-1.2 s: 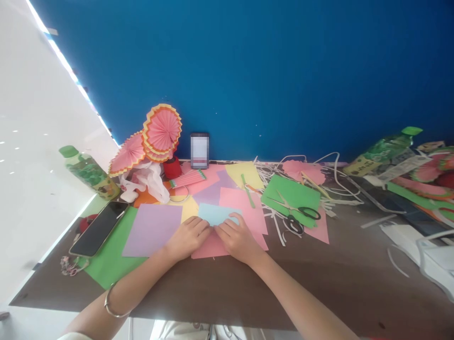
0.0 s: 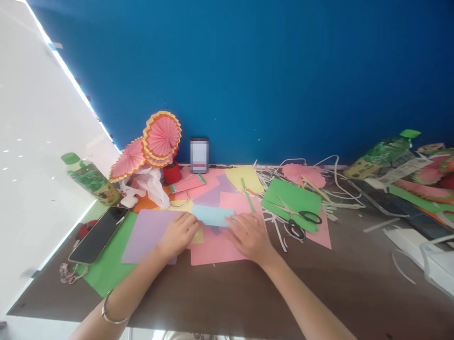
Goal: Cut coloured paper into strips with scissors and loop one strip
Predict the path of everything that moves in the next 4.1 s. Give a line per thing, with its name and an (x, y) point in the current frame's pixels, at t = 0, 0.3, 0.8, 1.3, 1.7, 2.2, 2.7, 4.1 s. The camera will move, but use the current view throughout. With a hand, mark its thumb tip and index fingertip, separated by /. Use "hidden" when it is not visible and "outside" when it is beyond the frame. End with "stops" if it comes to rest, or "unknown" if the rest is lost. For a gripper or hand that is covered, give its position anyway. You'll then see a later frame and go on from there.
light blue paper sheet: (213, 215) (214, 221) (214, 225) (229, 217) (213, 223) (209, 215) stops
left hand: (191, 224)/(197, 224) (203, 236)/(211, 235) (199, 235)/(197, 240) (186, 217)/(192, 226) (202, 226)/(206, 214) (199, 224)/(202, 214) (200, 226)/(204, 218) (204, 231)/(207, 217)
right hand: (232, 226)/(229, 222) (224, 233)/(216, 231) (232, 229)/(224, 232) (248, 220)/(240, 218) (230, 231)/(225, 230) (226, 230)/(221, 228) (228, 230)/(225, 235) (219, 235)/(219, 236)

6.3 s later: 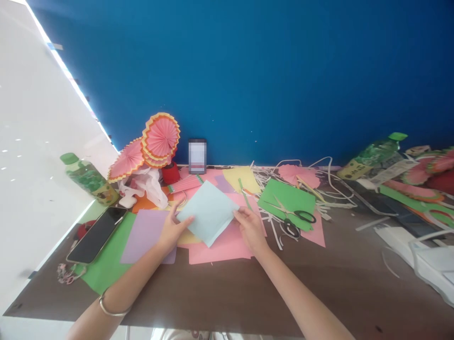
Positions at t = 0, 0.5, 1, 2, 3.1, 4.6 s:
light blue paper sheet: (208, 213) (209, 226) (203, 214) (193, 205) (188, 202) (186, 201)
black-handled scissors: (288, 215) (288, 215) (287, 215) (275, 207) (223, 228) (221, 227)
left hand: (193, 216)/(184, 200) (194, 218)/(184, 227) (188, 214)/(178, 227) (180, 209)/(174, 221) (174, 208)/(175, 212) (174, 207)/(173, 212)
right hand: (235, 210)/(234, 210) (230, 214)/(228, 213) (289, 216)/(293, 217) (272, 212)/(276, 215) (223, 233)/(231, 242) (222, 229)/(228, 240)

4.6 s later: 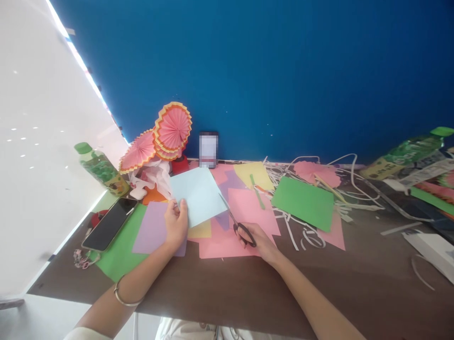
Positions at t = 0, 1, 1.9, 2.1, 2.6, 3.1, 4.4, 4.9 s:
light blue paper sheet: (198, 195) (197, 195) (197, 195) (197, 195) (198, 196) (200, 197) (205, 201) (207, 203)
left hand: (185, 201)/(185, 206) (184, 200)/(183, 207) (183, 201)/(182, 209) (183, 201)/(183, 209) (185, 201)/(185, 207) (187, 203)/(186, 208) (191, 205)/(190, 212) (193, 207)/(189, 216)

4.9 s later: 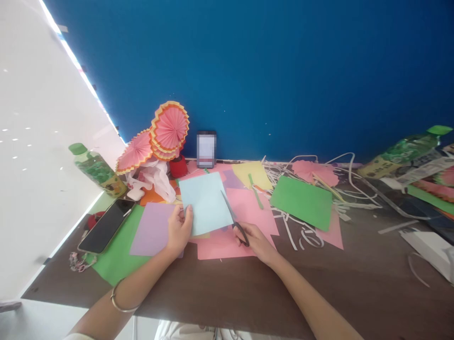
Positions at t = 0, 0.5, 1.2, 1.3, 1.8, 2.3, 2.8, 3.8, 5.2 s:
light blue paper sheet: (206, 203) (212, 208) (213, 210) (214, 210) (213, 209) (213, 209) (218, 215) (220, 218) (222, 222)
black-handled scissors: (236, 222) (238, 220) (240, 220) (240, 220) (239, 220) (238, 220) (241, 219) (242, 216) (246, 215)
left hand: (191, 207)/(187, 217) (195, 211)/(194, 217) (197, 212)/(194, 221) (197, 213)/(194, 221) (196, 213)/(194, 220) (196, 212)/(194, 221) (200, 216)/(197, 224) (203, 217)/(198, 225) (205, 219)/(201, 227)
right hand: (233, 227)/(238, 237) (236, 223)/(241, 237) (238, 222)/(241, 235) (239, 222)/(240, 236) (237, 222)/(240, 235) (236, 223)/(238, 235) (241, 220)/(244, 233) (242, 219)/(244, 230) (246, 218)/(241, 229)

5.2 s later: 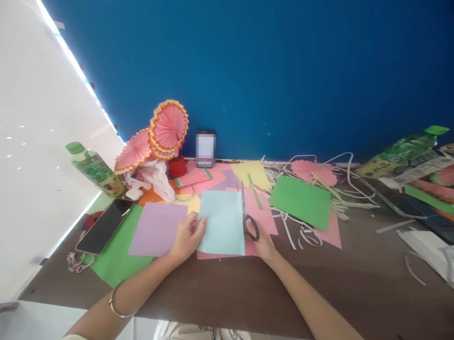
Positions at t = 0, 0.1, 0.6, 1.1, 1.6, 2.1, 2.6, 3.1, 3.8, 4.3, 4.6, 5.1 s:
light blue paper sheet: (221, 222) (221, 222) (222, 221) (221, 220) (200, 201) (192, 196) (199, 200) (199, 200) (197, 199) (197, 198) (197, 198) (201, 196)
black-handled scissors: (245, 214) (245, 214) (244, 214) (243, 213) (266, 202) (238, 224) (233, 231) (232, 230) (232, 229) (231, 227) stops
left hand: (204, 219)/(200, 227) (204, 219)/(199, 228) (204, 220)/(199, 228) (203, 218)/(198, 226) (187, 205)/(185, 213) (179, 201)/(181, 204) (186, 204)/(186, 210) (186, 204)/(187, 209) (184, 204)/(185, 207) (183, 203)/(185, 206) (182, 203)/(184, 206) (187, 201)/(186, 208)
right hand: (245, 218)/(240, 228) (246, 218)/(243, 229) (244, 217)/(247, 228) (243, 217)/(248, 229) (270, 202)/(258, 212) (238, 230)/(243, 245) (234, 233)/(234, 250) (235, 231)/(233, 248) (234, 231)/(235, 248) (232, 231)/(235, 245) (231, 231)/(237, 245) (232, 227)/(236, 240)

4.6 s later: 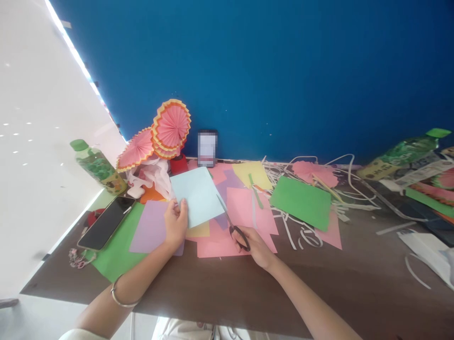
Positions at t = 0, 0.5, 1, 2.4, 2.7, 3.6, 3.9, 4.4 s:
light blue paper sheet: (198, 196) (202, 194) (208, 181) (210, 183) (210, 183) (217, 189) (217, 189) (220, 192)
black-handled scissors: (232, 226) (233, 223) (233, 203) (234, 204) (233, 203) (238, 204) stops
left hand: (184, 201)/(185, 204) (188, 199)/(187, 207) (198, 184)/(190, 195) (198, 185)/(193, 196) (199, 185)/(193, 195) (206, 189)/(199, 199) (206, 189)/(201, 199) (207, 191)/(204, 198)
right hand: (232, 230)/(237, 244) (233, 225)/(236, 239) (235, 202)/(232, 218) (234, 205)/(236, 218) (233, 206)/(236, 218) (237, 204)/(236, 217) stops

